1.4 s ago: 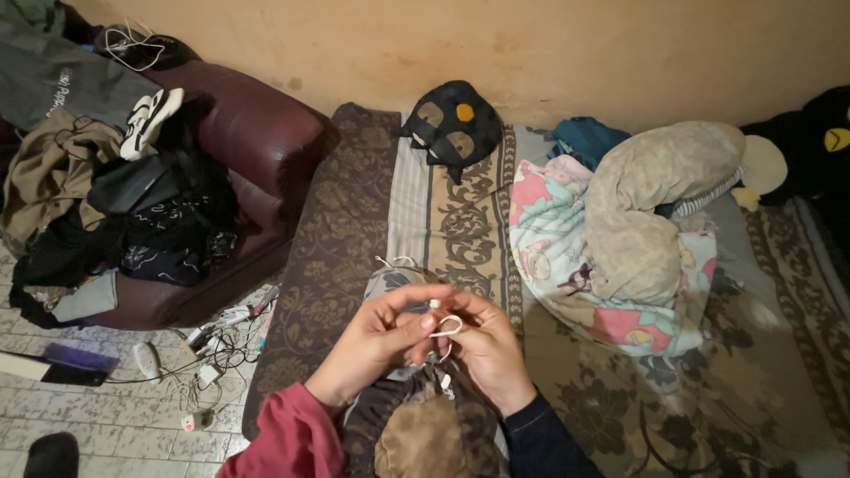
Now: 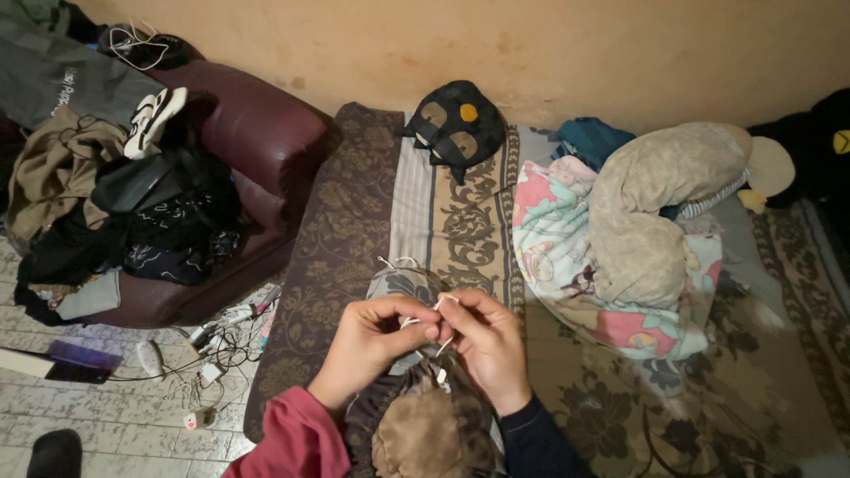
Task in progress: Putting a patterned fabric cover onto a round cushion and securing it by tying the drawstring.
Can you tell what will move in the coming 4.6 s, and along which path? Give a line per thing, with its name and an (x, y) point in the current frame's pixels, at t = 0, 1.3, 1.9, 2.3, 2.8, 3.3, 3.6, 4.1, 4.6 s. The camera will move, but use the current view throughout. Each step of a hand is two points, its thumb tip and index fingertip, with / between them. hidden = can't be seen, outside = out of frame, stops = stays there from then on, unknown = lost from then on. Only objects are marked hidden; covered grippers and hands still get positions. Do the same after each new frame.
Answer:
white drawstring: (440, 327) (427, 310) (423, 325) (427, 339) (458, 342) (433, 330) (425, 317) (428, 339) (425, 338)
left hand: (429, 329)/(435, 319) (414, 304)/(426, 307) (379, 283)/(389, 289) (383, 286)/(393, 293) (385, 295)/(399, 303) (393, 264)/(409, 265) (412, 260)/(428, 262) (432, 345)/(423, 333) (428, 350)/(429, 349)
right hand: (454, 305)/(443, 299) (434, 315)/(434, 306) (501, 298)/(493, 293) (507, 300)/(502, 299) (559, 303)/(555, 299) (501, 291)/(474, 278) (445, 340)/(431, 327) (446, 332)/(439, 333) (446, 333)/(441, 344)

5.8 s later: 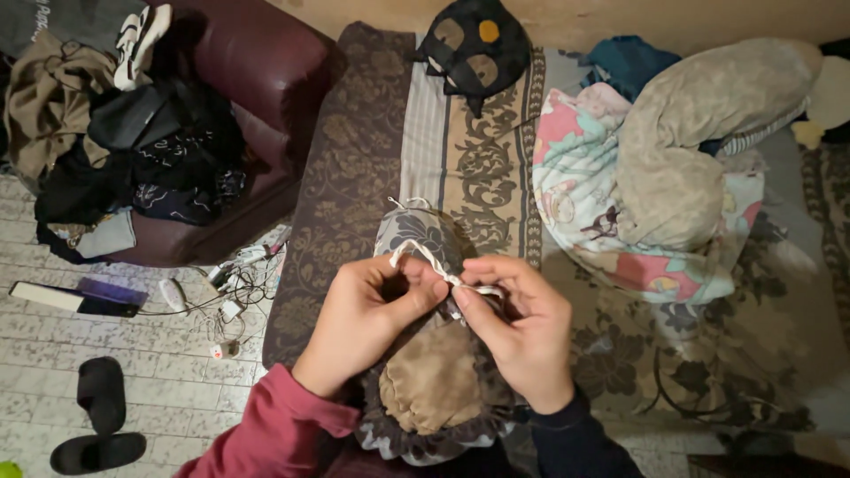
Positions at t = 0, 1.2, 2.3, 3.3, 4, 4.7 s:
white drawstring: (446, 276) (466, 291) (466, 292) (461, 318) stops
tan bolster cushion in gray patterned cover: (428, 351) (419, 352) (416, 361) (419, 372) (425, 376) (426, 382)
left hand: (439, 290)/(440, 292) (435, 287)/(445, 227) (443, 302)/(450, 271) (451, 328)/(443, 301) (451, 324)/(444, 303) (445, 341)/(436, 279)
right hand: (461, 295)/(472, 266) (462, 298)/(475, 280) (470, 300)/(490, 279) (468, 323)/(473, 308) (471, 333)/(478, 326) (470, 334)/(472, 321)

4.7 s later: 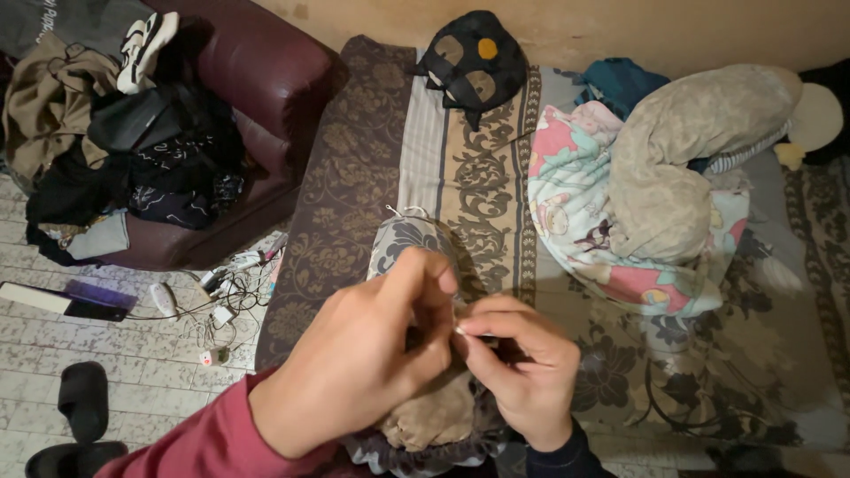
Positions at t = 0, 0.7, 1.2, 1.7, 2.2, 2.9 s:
white drawstring: (458, 327) (471, 334) (476, 332) (460, 314) (453, 318) (448, 298)
tan bolster cushion in gray patterned cover: (426, 385) (421, 364) (423, 370) (422, 365) (422, 366) (418, 355)
left hand: (446, 344)/(439, 283) (448, 324)/(452, 319) (454, 341)/(459, 324) (445, 308)/(440, 316) (445, 304)/(446, 318) (430, 288)/(429, 294)
right hand: (469, 340)/(471, 326) (504, 321)/(496, 301) (521, 305)/(511, 286) (486, 322)/(482, 304) (468, 330)/(474, 320) (469, 322)/(469, 302)

